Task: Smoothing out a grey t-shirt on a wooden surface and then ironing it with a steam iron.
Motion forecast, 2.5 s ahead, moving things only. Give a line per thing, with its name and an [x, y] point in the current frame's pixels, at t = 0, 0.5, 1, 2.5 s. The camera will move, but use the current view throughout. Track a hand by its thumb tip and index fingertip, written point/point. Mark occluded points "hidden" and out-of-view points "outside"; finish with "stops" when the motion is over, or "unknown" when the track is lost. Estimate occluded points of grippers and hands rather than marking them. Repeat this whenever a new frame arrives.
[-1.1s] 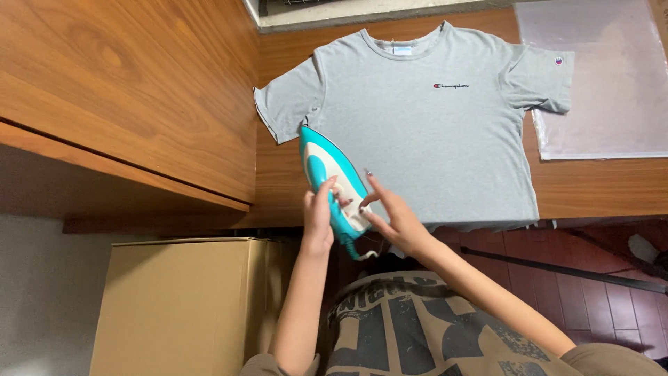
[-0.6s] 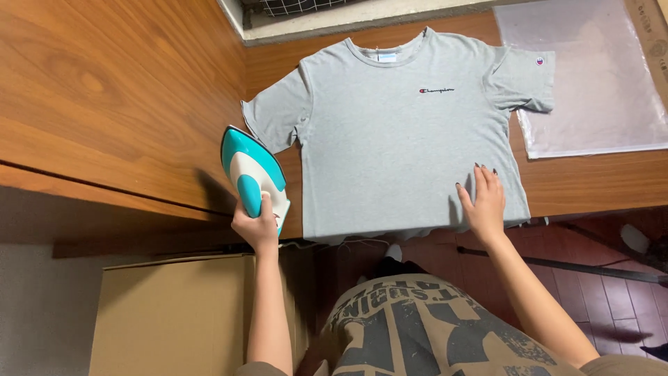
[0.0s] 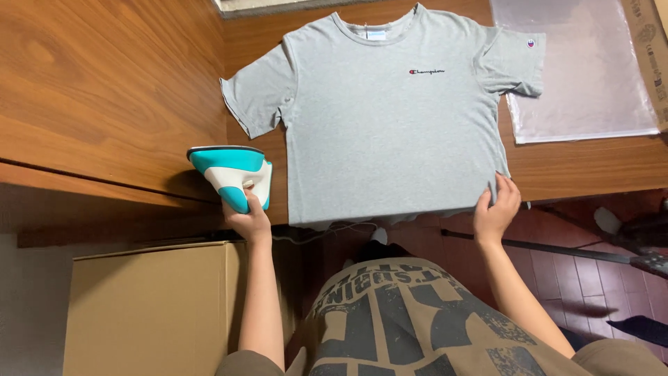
grey Champion t-shirt: [392, 120] [392, 120] [392, 120] [394, 162]
left hand: [245, 190]/[238, 190] [266, 216]/[235, 221] [314, 231]/[288, 227] [294, 258]/[268, 237]
right hand: [487, 190]/[496, 174] [504, 217]/[527, 208] [480, 213]/[494, 210] [540, 225]/[547, 222]

